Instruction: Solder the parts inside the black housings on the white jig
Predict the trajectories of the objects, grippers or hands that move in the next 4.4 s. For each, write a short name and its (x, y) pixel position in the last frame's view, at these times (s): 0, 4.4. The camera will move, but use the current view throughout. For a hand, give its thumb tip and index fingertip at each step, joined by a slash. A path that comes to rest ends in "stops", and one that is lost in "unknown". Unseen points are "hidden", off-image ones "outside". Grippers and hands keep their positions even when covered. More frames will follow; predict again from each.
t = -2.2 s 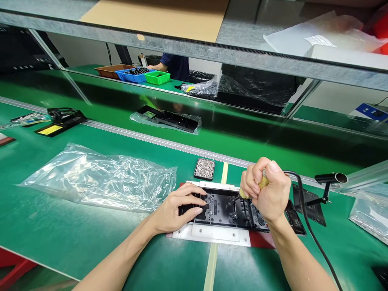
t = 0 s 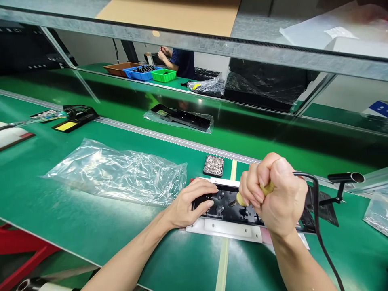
yellow-handled soldering iron: (255, 192) (242, 188)
left hand: (212, 203)/(220, 192) (213, 194)/(213, 191)
right hand: (270, 156)/(267, 187) (229, 168)/(233, 191)

